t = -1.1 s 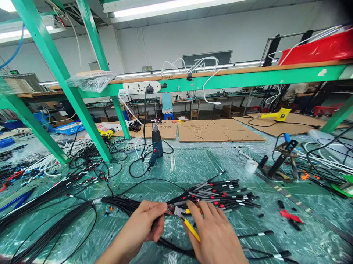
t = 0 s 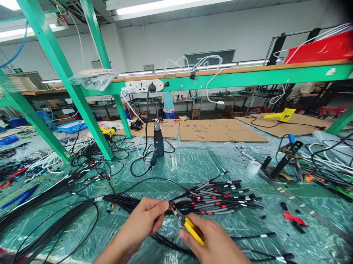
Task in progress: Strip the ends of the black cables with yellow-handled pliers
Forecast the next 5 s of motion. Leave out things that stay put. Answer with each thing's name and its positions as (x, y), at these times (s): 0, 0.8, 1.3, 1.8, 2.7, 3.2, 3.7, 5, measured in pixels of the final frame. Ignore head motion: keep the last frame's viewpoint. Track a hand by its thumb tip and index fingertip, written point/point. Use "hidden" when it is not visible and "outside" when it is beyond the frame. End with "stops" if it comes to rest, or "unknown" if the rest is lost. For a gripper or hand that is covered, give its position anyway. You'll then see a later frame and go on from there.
yellow-handled pliers: (188, 224) (189, 226) (189, 219) (188, 219) (188, 222) (187, 219) (190, 225) (187, 216)
left hand: (172, 200)/(160, 224) (173, 202)/(159, 224) (175, 204)/(165, 230) (175, 204)/(178, 217) (177, 208)/(179, 221) (176, 208)/(179, 215) (178, 210)/(182, 208) (170, 198)/(176, 192)
right hand: (182, 228)/(187, 234) (183, 229)/(188, 237) (196, 225)/(187, 208) (196, 224)/(187, 201) (190, 227)/(186, 220) (196, 224)/(186, 200) (185, 228)/(187, 232) (192, 221)/(186, 202)

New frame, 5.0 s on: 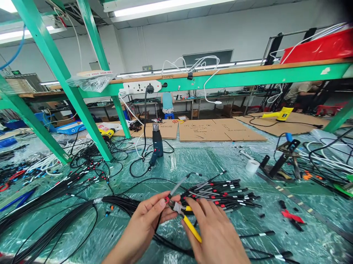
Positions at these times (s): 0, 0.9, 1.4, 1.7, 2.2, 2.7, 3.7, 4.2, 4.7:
yellow-handled pliers: (186, 216) (185, 210) (185, 209) (188, 212) (190, 222) (187, 217) (187, 222) (185, 216) (185, 211)
black cable with grey and red sleeves: (168, 199) (166, 197) (166, 198) (169, 201) (172, 204) (170, 206) (172, 207) (167, 202) (166, 198)
left hand: (168, 198)/(174, 193) (165, 199)/(169, 187) (168, 202)/(170, 188) (172, 206)/(176, 197) (176, 212)/(180, 205) (174, 211)/(179, 205) (175, 212)/(180, 208) (170, 203)/(175, 197) (168, 199)/(171, 188)
right hand: (190, 221)/(185, 202) (191, 213)/(185, 192) (194, 212)/(186, 191) (195, 212)/(186, 192) (187, 229)/(188, 231) (195, 220)/(185, 199) (180, 227)/(190, 240) (190, 220)/(184, 202) (193, 214)/(186, 194)

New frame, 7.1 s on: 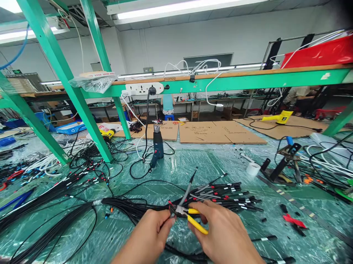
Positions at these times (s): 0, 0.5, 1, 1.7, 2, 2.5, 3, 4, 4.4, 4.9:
yellow-handled pliers: (190, 216) (181, 212) (188, 205) (189, 220) (193, 210) (190, 207) (190, 208) (191, 208) (191, 208) (190, 211)
black cable with grey and red sleeves: (174, 212) (168, 208) (177, 215) (179, 216) (179, 217) (177, 218) (176, 220) (176, 220) (177, 217) (178, 218)
left hand: (179, 217)/(172, 235) (171, 212)/(171, 228) (179, 219)/(181, 232) (180, 210)/(178, 229) (179, 205)/(178, 226) (184, 225)/(180, 234) (182, 225)/(180, 246) (175, 215)/(178, 225) (178, 221)/(182, 226) (176, 222)/(179, 229)
right hand: (198, 222)/(188, 209) (193, 218)/(184, 204) (176, 202)/(184, 217) (177, 216)/(181, 229) (180, 210)/(184, 223) (178, 205)/(185, 218) (178, 207)/(183, 221) (179, 209)/(182, 222) (179, 206)/(188, 220) (178, 209)/(186, 223)

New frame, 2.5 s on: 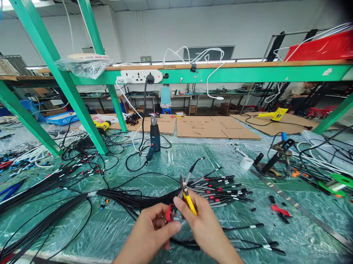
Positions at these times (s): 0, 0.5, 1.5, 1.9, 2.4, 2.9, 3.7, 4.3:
yellow-handled pliers: (188, 199) (187, 200) (189, 200) (188, 200) (187, 203) (188, 212) (190, 206) (190, 206)
black cable with grey and red sleeves: (174, 210) (173, 212) (173, 212) (174, 209) (175, 209) (180, 199) (184, 200) (178, 209)
left hand: (181, 216)/(177, 225) (179, 217)/(177, 236) (172, 207)/(174, 216) (175, 212)/(178, 217) (172, 214)/(176, 220) (175, 206)/(179, 217) (171, 216)/(178, 217) (177, 209)/(177, 224)
right hand: (175, 197)/(181, 209) (175, 199)/(180, 212) (177, 202)/(179, 214) (176, 198)/(184, 211) (175, 201)/(182, 214) (174, 210)/(176, 220) (178, 204)/(185, 217) (176, 207)/(175, 215)

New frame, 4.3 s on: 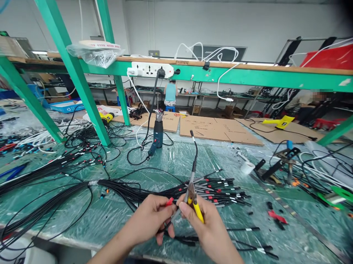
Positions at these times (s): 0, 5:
yellow-handled pliers: (194, 203) (281, 253)
black cable with grey and red sleeves: (181, 205) (224, 243)
left hand: (180, 205)/(178, 220) (192, 244)/outside
right hand: (181, 203)/(178, 210) (261, 236)/(264, 249)

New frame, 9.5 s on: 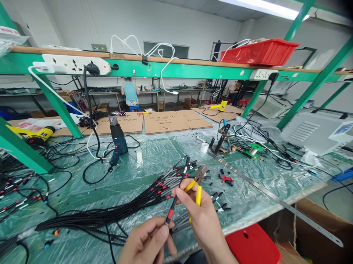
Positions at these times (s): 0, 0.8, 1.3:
yellow-handled pliers: (197, 186) (204, 191) (211, 193)
left hand: (172, 226)/(177, 236) (169, 227)/(174, 217) (161, 225)/(168, 215)
right hand: (179, 188)/(180, 189) (187, 193)/(187, 192) (190, 191)/(194, 191)

